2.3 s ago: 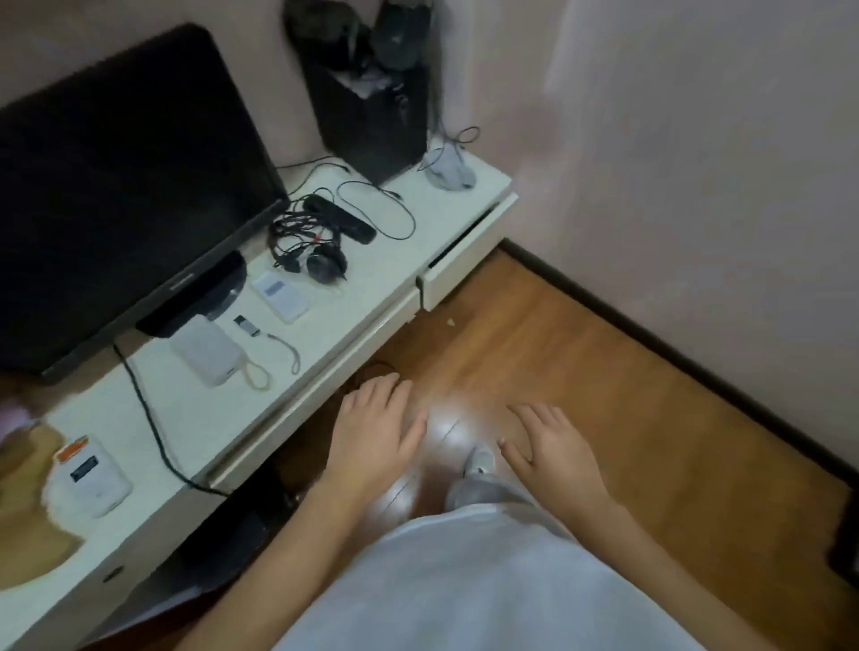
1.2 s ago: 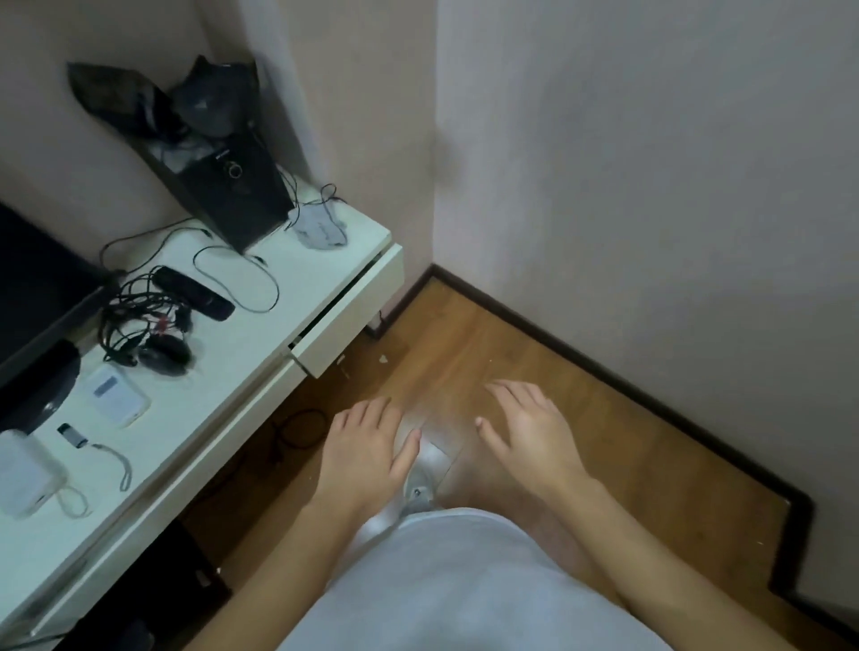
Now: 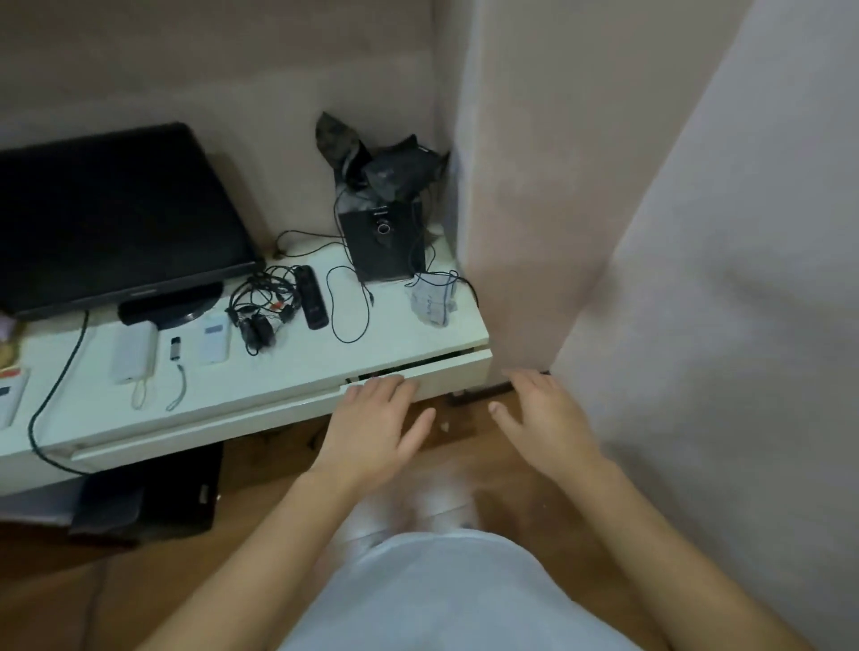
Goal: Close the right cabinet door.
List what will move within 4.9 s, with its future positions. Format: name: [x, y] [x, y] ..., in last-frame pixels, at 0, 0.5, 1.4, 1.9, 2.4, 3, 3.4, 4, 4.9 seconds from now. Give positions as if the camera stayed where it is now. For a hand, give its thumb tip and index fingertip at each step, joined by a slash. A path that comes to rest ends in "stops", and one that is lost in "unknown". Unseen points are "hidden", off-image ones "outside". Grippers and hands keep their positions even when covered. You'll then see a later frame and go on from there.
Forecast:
left hand: [427, 409]/[413, 387] [461, 215]/[444, 191] unknown
right hand: [496, 399]/[506, 376] [559, 162]/[557, 135] unknown

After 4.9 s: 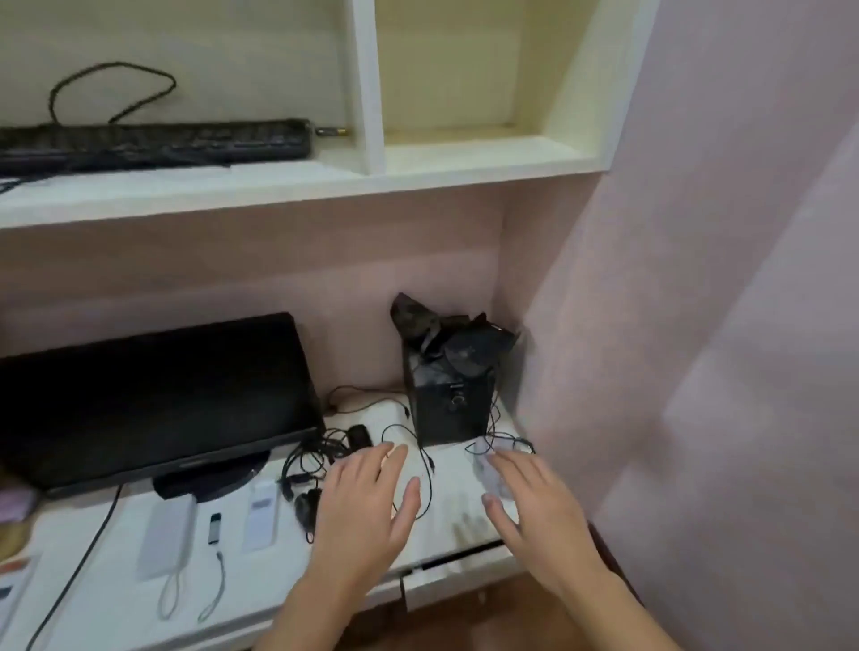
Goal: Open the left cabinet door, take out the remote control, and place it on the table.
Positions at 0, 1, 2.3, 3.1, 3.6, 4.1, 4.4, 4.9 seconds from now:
left hand: [414, 481]/[405, 458] outside outside outside outside outside unknown
right hand: [486, 494]/[487, 461] [498, 639]/[476, 600] outside outside outside outside outside unknown

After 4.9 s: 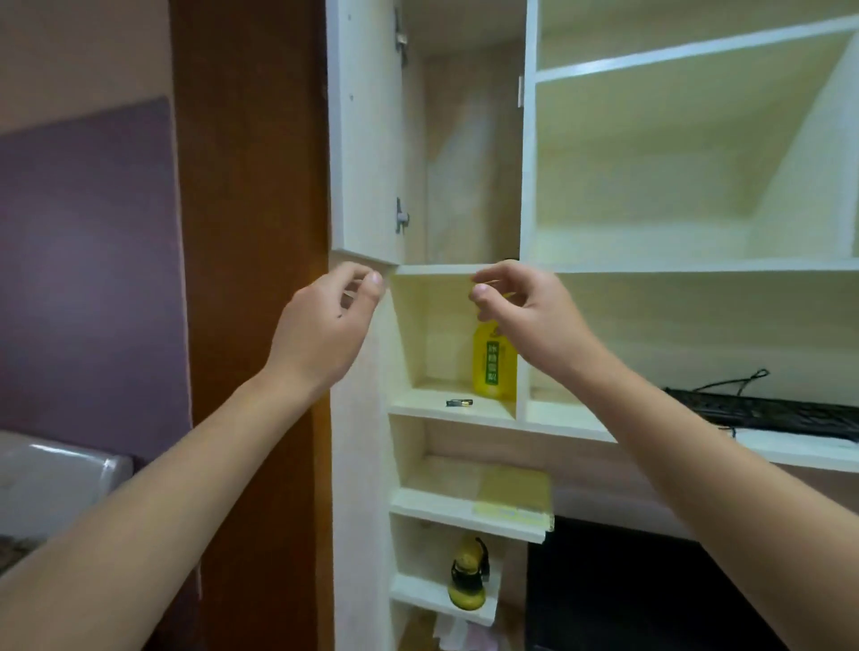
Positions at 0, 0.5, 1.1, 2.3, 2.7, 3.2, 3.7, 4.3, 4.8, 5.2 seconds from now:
black remote control with colored buttons: hidden hidden [506, 260] [506, 260] [506, 260] [506, 260] [506, 260] [507, 260] [504, 258] [490, 233]
left hand: [375, 273]/[381, 287] [306, 170]/[313, 178] [331, 188]/[330, 173] [454, 251]/[452, 253] [444, 274]/[445, 278] [439, 284]/[441, 282] [451, 269]/[453, 266] [518, 262]/[508, 259] [500, 265]/[504, 258] [482, 225]/[482, 216]
right hand: [475, 287]/[471, 285] [374, 164]/[374, 164] [339, 193]/[352, 186] [522, 242]/[530, 228] [511, 282]/[514, 265] [493, 274]/[493, 259] [492, 267]/[494, 254] [541, 306]/[541, 292] stops

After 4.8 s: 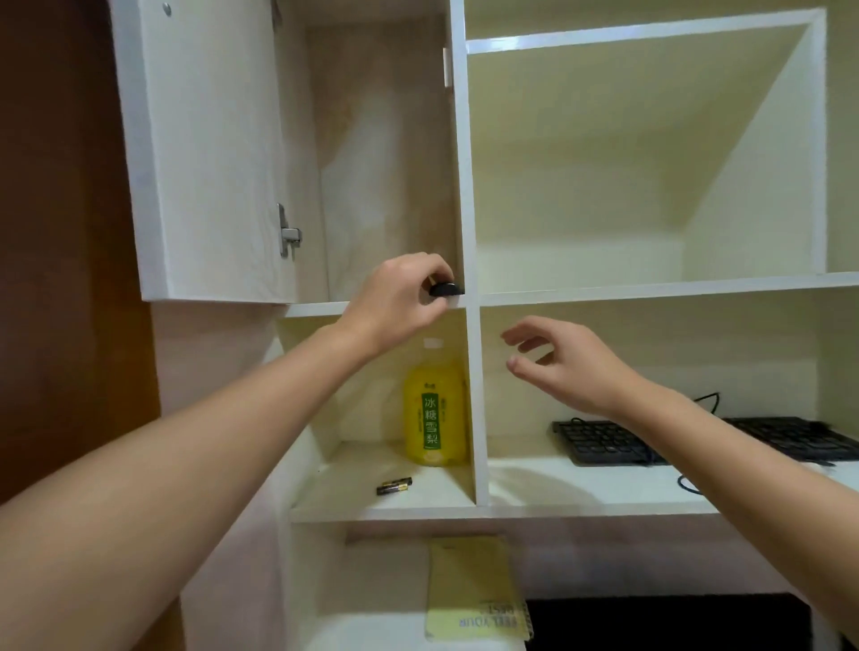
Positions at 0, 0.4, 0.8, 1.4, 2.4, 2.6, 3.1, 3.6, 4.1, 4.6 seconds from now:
black remote control with colored buttons: [446, 289] [436, 257] [456, 473] outside outside outside outside outside outside outside
left hand: [443, 300]/[447, 289] [426, 245]/[423, 230] [446, 443]/[448, 432] outside outside outside outside outside outside outside
right hand: [507, 358]/[501, 338] [512, 357]/[507, 332] [546, 487]/[539, 446] outside outside outside outside outside outside outside

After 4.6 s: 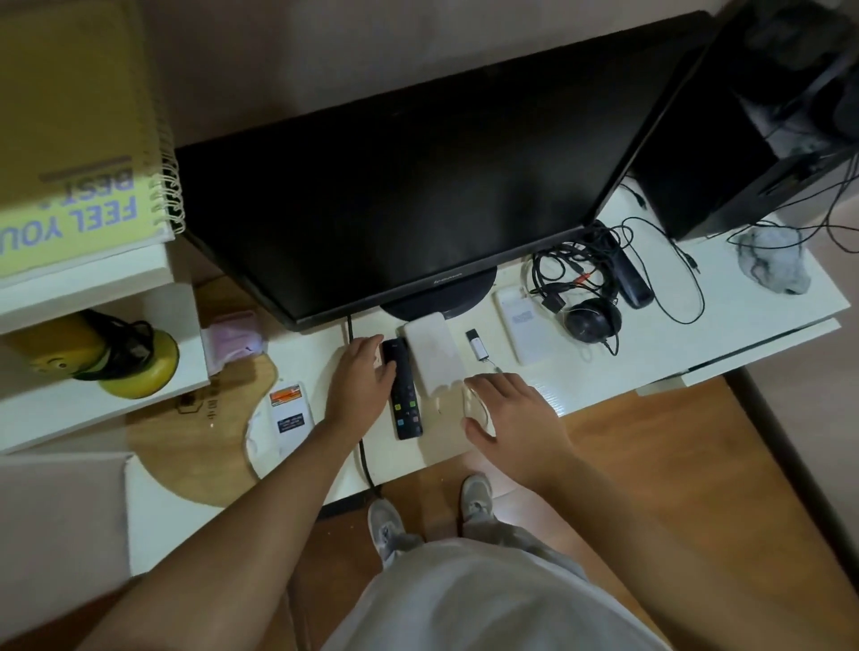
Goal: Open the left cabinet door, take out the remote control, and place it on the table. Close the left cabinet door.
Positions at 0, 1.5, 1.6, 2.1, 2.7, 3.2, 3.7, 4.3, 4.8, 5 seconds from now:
black remote control with colored buttons: [401, 388] [395, 419] [395, 419] [395, 419] [395, 419] hidden hidden hidden hidden hidden
left hand: [393, 365]/[382, 340] outside outside outside unknown
right hand: [466, 417]/[467, 384] outside outside outside unknown

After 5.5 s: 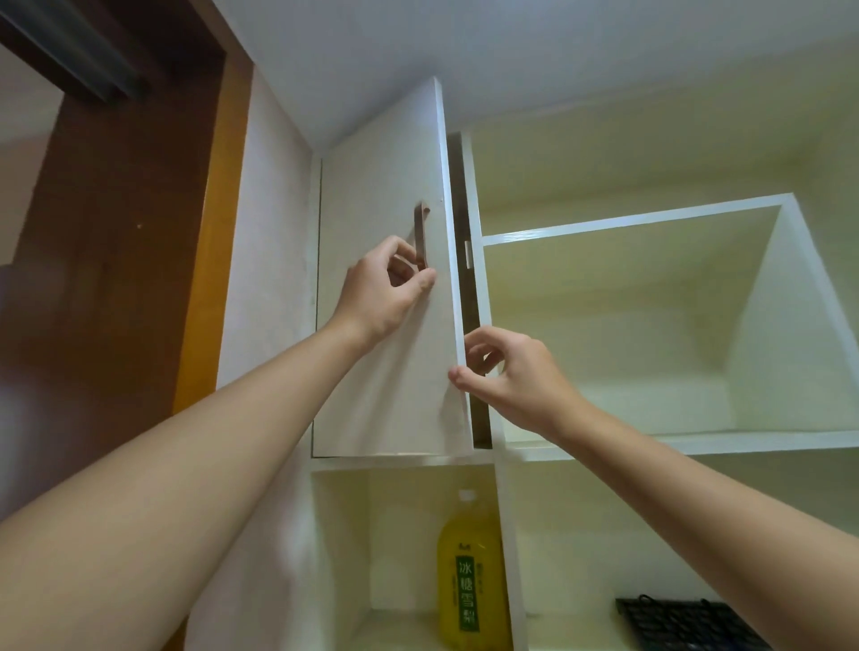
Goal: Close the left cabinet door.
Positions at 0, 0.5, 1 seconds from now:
white cabinet door with metal handle: [387, 289] [401, 296] [403, 298]
left hand: [434, 270]/[417, 266] [459, 287]/[441, 286] [464, 295]/[447, 295]
right hand: [450, 371]/[464, 361] [470, 377]/[485, 362] [478, 379]/[489, 361]

